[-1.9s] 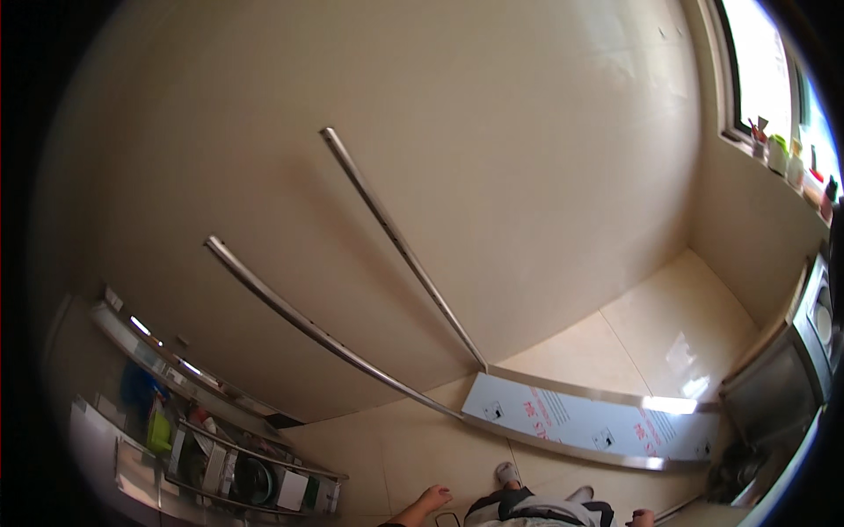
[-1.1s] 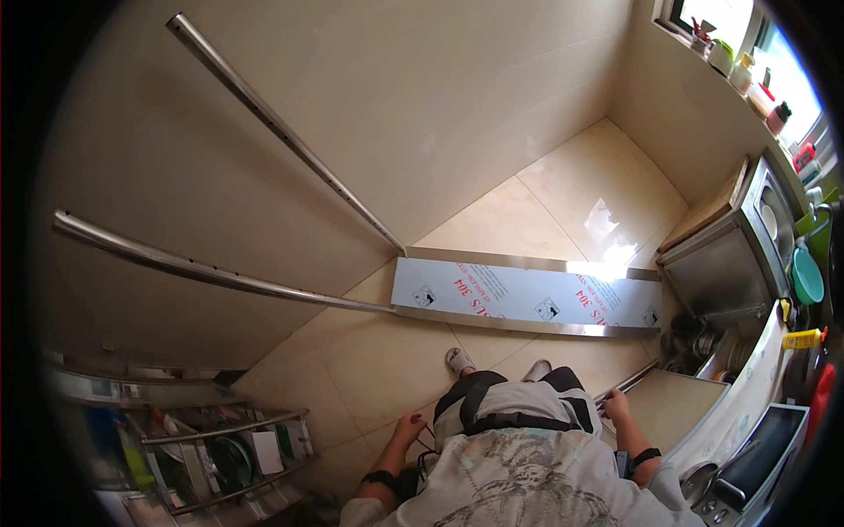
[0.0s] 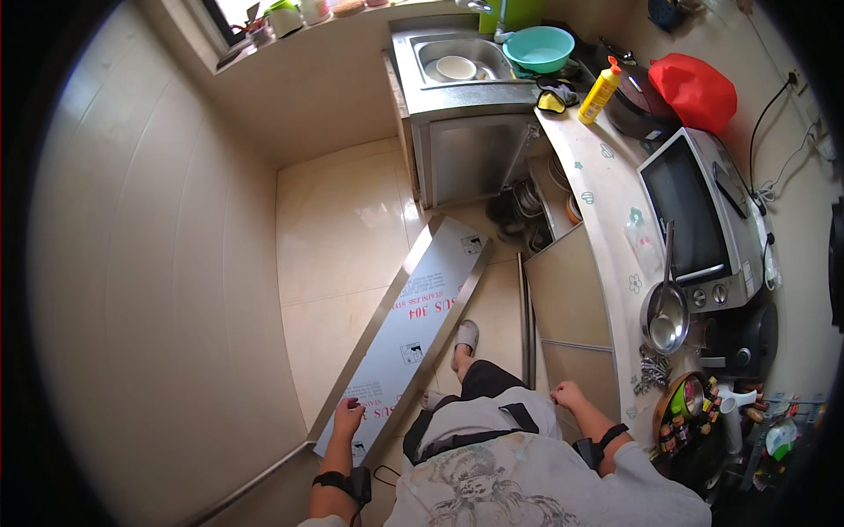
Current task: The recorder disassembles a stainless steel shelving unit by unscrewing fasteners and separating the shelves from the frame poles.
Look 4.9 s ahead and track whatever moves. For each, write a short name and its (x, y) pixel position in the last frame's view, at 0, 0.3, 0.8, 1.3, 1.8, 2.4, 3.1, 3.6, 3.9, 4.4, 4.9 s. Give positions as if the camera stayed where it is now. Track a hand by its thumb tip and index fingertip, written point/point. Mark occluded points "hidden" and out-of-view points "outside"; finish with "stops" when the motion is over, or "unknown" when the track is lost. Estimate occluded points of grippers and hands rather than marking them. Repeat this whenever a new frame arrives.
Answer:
stainless steel shelf with two attached poles: (406, 336) (406, 336) (406, 336) (406, 336) (406, 336) (428, 303) (422, 298) (425, 302) (427, 302) (428, 306) (430, 308)
left hand: (364, 408)/(357, 401) (366, 375)/(359, 366) (351, 275)/(350, 269) (359, 192)/(363, 190) (384, 223)/(386, 224) (429, 216)/(427, 219) (438, 170)/(445, 166) (446, 151)/(443, 147) (450, 153)/(446, 153) (465, 163)/(461, 163) (478, 173)/(476, 175)
right hand: (550, 392)/(553, 395) (546, 366)/(548, 371) (508, 367)/(508, 370) (355, 358)/(351, 367) (333, 312)/(329, 315) (368, 336)/(360, 332) (375, 318)/(369, 312) stops

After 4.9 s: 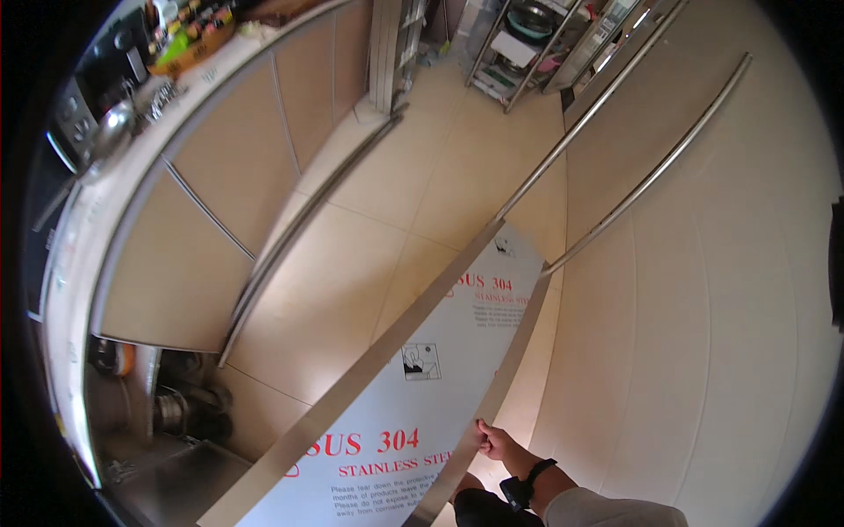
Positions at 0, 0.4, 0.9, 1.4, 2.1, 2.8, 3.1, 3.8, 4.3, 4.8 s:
stainless steel shelf with two attached poles: (402, 402) (419, 425) (458, 451) (522, 458) outside outside outside outside hidden hidden
right hand: (484, 420)/(484, 430) (490, 426)/(490, 436) (503, 423)/(504, 433) (515, 421)/(518, 434) (522, 401)/(526, 419) (557, 383)/(558, 400) (560, 374)/(563, 390) (528, 376)/(527, 392) (525, 410)/(529, 423) (512, 416)/(516, 430)

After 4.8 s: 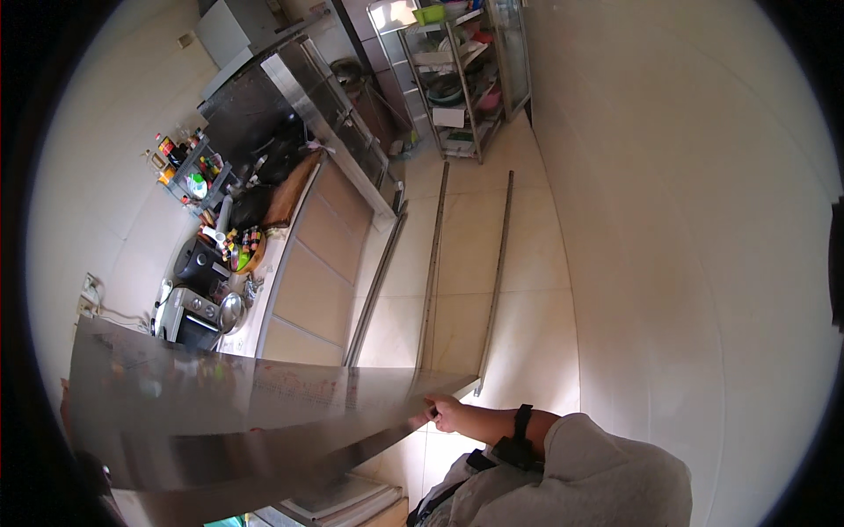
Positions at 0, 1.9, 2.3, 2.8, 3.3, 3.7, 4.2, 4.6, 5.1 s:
stainless steel shelf with two attached poles: (297, 408) (324, 300) stops
left hand: (64, 359)/(68, 336) (82, 222)/(121, 199) (233, 329)/(244, 330) (527, 460)/(527, 465) (544, 309)/(547, 319) (525, 296)/(530, 301) (436, 291)/(440, 301) (401, 280)/(400, 290) (357, 243)/(355, 251)
right hand: (426, 395)/(428, 402) (431, 286)/(434, 288) (441, 281)/(444, 282) (501, 278)/(500, 280) (507, 202)/(509, 203) (470, 208)/(473, 206) (391, 198)/(393, 198) (338, 244)/(337, 246) (313, 259)/(314, 264)

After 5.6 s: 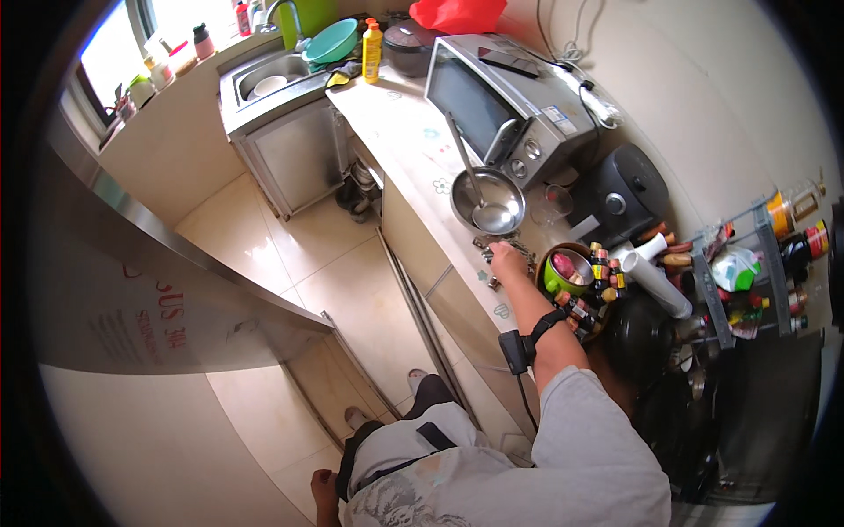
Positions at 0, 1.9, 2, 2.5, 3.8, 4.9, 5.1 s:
loose steel pole with holes: (425, 336) (420, 343) (410, 342) (383, 323) outside (138, 437) (139, 454)
left hand: (333, 475)/(329, 473) (347, 453)/(348, 452) (350, 451)/(351, 451) (342, 460)/(342, 451) (284, 486)/(298, 482) (132, 394)/(140, 392) (109, 370)/(119, 357)
right hand: (496, 254)/(492, 253) (432, 380)/(437, 376) (429, 390)/(434, 387) (446, 442)/(455, 429) outside outside/(295, 514) outside

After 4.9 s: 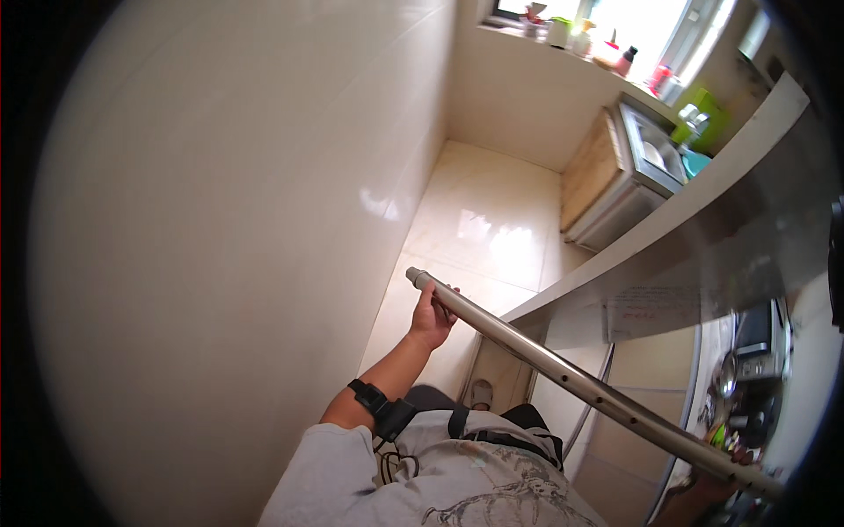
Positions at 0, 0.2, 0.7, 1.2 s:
loose steel pole with holes: (593, 393) (615, 419) (671, 369) (833, 298)
left hand: (435, 284)/(446, 291) (451, 247)/(474, 249) (547, 88)/(575, 101) (727, 32)/(734, 54)
right hand: (742, 469)/(741, 463) (708, 523)/(715, 509) outside unknown

